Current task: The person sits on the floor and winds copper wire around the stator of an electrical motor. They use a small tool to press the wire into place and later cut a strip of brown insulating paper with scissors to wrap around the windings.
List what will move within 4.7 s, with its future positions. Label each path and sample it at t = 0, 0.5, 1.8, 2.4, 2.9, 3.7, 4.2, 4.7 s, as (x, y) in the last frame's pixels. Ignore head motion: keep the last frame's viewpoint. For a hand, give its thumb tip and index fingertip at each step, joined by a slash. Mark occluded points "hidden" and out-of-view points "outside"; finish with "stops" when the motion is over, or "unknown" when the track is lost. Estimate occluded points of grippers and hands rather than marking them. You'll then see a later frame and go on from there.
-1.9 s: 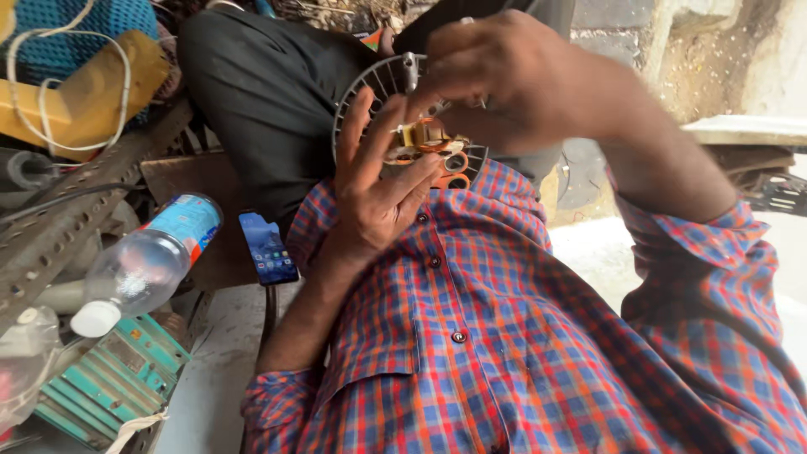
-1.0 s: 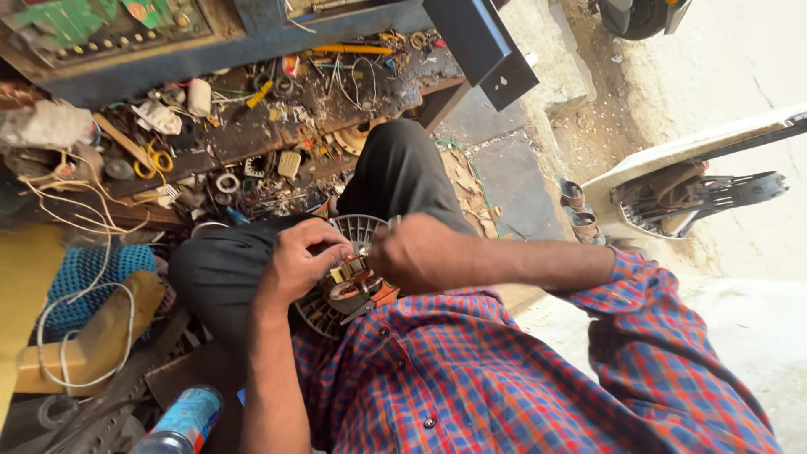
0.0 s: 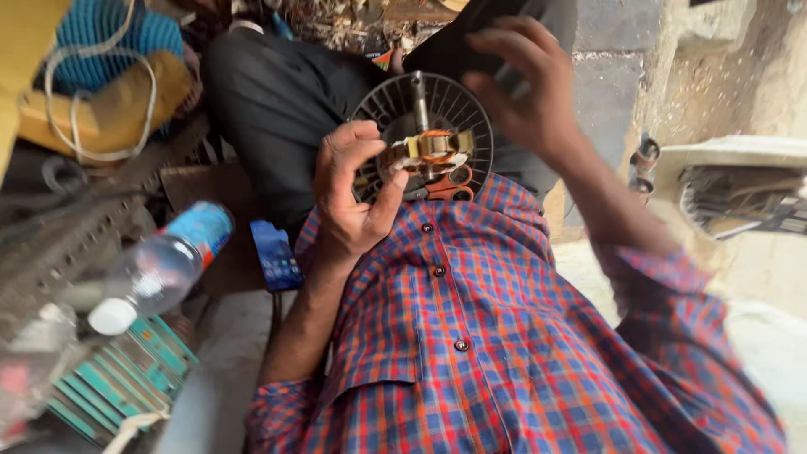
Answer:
motor stator with shaft: (431, 146) (420, 152) (418, 151) (443, 152) (420, 166) (419, 177) (400, 158) (400, 158)
thin copper wire: hidden (512, 135) (512, 135) (512, 135) (512, 135) (604, 165) (602, 134) (598, 99)
left hand: (405, 173)/(385, 148) (420, 172)/(424, 160) (388, 188)/(369, 131) (451, 185)/(449, 138) (423, 186)/(426, 163) (427, 189)/(416, 171) (391, 134)/(384, 120) (390, 145)/(384, 139)
right hand: (464, 82)/(478, 48) (435, 174)/(434, 141) unknown

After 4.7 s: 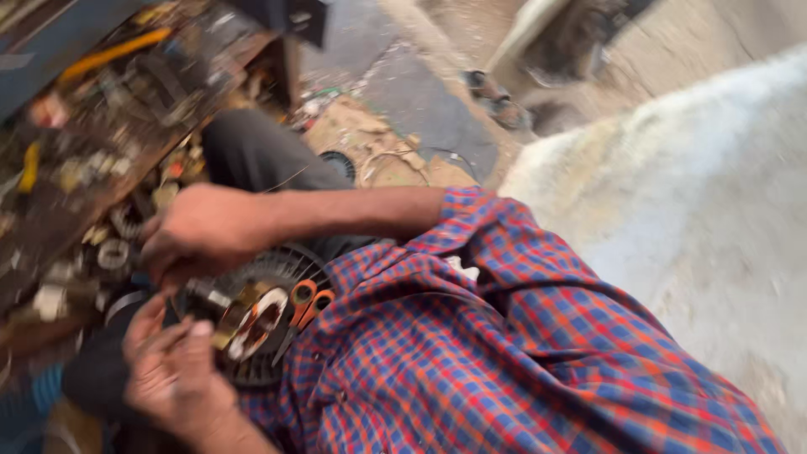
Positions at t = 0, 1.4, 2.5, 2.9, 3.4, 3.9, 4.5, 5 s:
motor stator with shaft: (248, 323) (248, 323) (248, 323) (231, 307) (225, 319) (198, 320) stops
left hand: (211, 326)/(204, 326) (228, 346)/(217, 352) (218, 346)/(170, 339) (245, 320)/(233, 321) (193, 288)/(183, 291) (170, 339)/(166, 347) (251, 333)/(245, 335) (215, 337)/(211, 344)
right hand: (175, 293)/(166, 283) (213, 303)/(193, 311) (200, 298)/(194, 292) (209, 297)/(203, 291) (260, 281)/(258, 289) (185, 264)/(180, 262) (204, 302)/(195, 303) (190, 272)/(185, 261)

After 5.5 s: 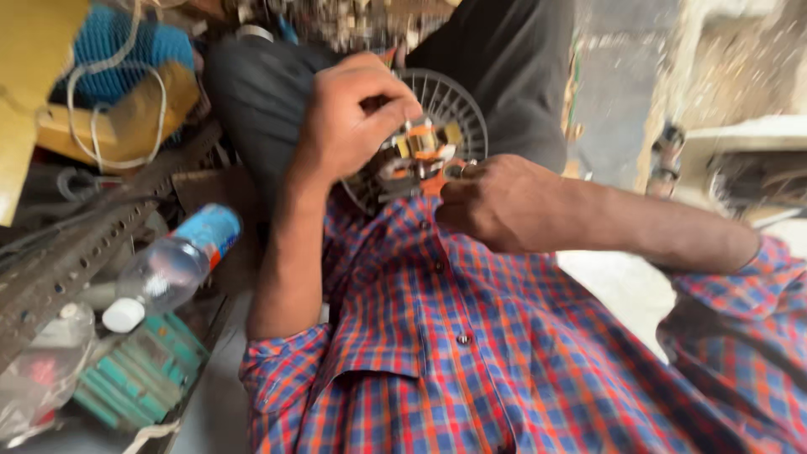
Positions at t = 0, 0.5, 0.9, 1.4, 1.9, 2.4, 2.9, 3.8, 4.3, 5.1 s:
left hand: (425, 125)/(421, 117) (423, 102)/(402, 104) (420, 167)/(418, 158) (432, 96)/(410, 90) (449, 72)/(446, 76) (474, 222)/(469, 221) (464, 210)/(470, 197) (418, 99)/(394, 104) (411, 131)/(410, 124) (399, 109)/(388, 113)
right hand: (468, 209)/(457, 201) (443, 76)/(444, 74) (455, 167)/(435, 161) (458, 87)/(460, 82) (614, 63)/(617, 49) (490, 162)/(468, 145) (451, 177)/(444, 181) (436, 71)/(435, 62) (474, 229)/(469, 222) (418, 87)/(416, 78)

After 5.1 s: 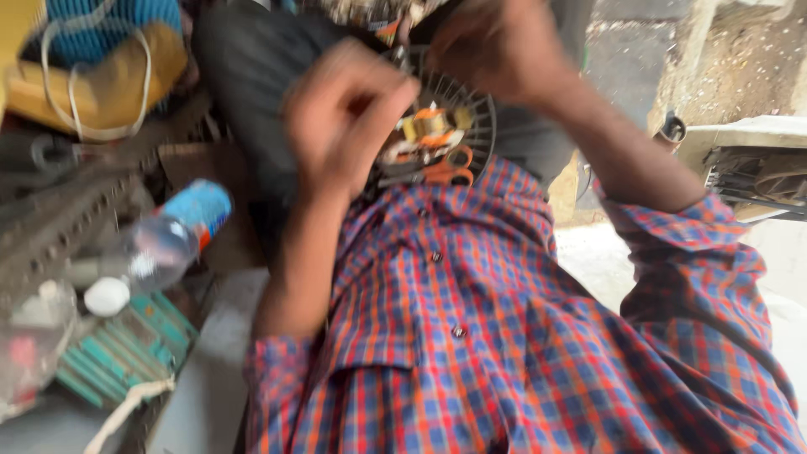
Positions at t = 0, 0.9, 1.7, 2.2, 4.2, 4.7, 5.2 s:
left hand: (411, 96)/(399, 99) (410, 144)/(398, 125) (414, 147)/(380, 84) (414, 138)/(368, 84) (333, 95)/(319, 88) (324, 67)/(308, 60) (347, 198)/(353, 198)
right hand: (431, 71)/(430, 61) (442, 76)/(441, 65) (443, 139)/(431, 78) (431, 147)/(422, 93) outside unknown

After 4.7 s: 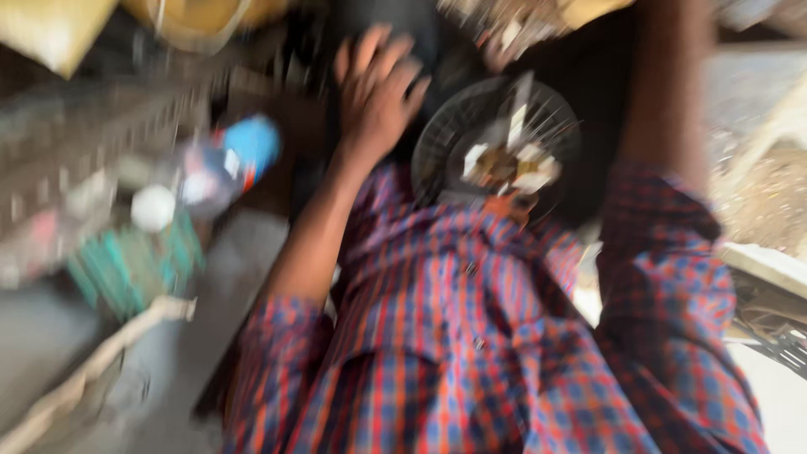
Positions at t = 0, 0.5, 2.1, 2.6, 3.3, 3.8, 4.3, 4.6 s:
grey metal scissors: hidden hidden outside outside (624, 273) (498, 286) (491, 267) (492, 265)
large sheet of brown insulating paper: (53, 25) hidden hidden hidden (565, 44) (635, 251) (607, 234) (605, 232)
left hand: (423, 88)/(412, 77) (391, 210)/(396, 211) unknown

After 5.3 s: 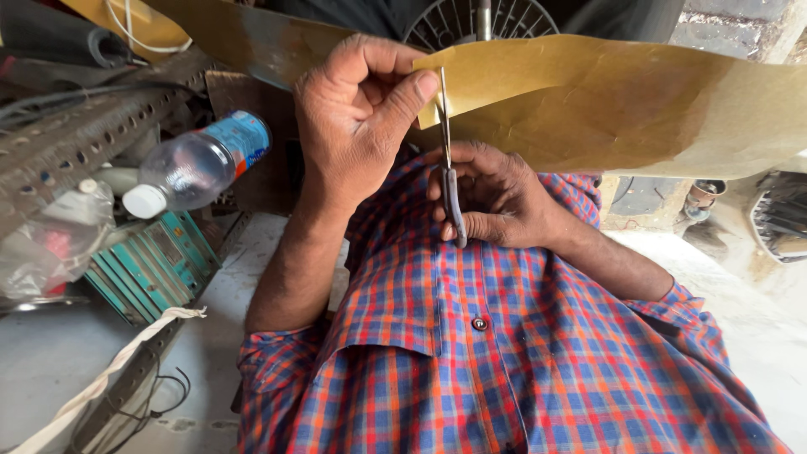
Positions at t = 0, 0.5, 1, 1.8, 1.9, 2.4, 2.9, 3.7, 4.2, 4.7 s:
grey metal scissors: (449, 166) (452, 170) (459, 163) (462, 162) (467, 160) (459, 176) (465, 184) (460, 159) stops
large sheet of brown insulating paper: (580, 106) (593, 105) (606, 126) (622, 121) (626, 115) (625, 120) (585, 92) (571, 91) (585, 96) (586, 94)
small strip of brown insulating paper: hidden hidden hidden hidden (459, 130) (436, 120) (421, 105) (397, 82) (409, 90) (408, 91)
left hand: (430, 77)/(421, 69) (424, 80)/(416, 69) (442, 104)/(434, 81) (448, 95)/(443, 77) (453, 99)/(449, 82) (488, 122)/(479, 99) (419, 51)/(432, 63) (448, 67)/(438, 73) (456, 74)/(446, 86) (455, 77)/(444, 88)
right hand: (452, 232)/(430, 155) (461, 237)/(431, 161) (462, 232)/(439, 151) (457, 220)/(443, 142) (457, 221)/(446, 140) (458, 222)/(444, 150) (475, 247)/(447, 178) (458, 227)/(439, 146) (445, 230)/(433, 149) (451, 238)/(435, 153)

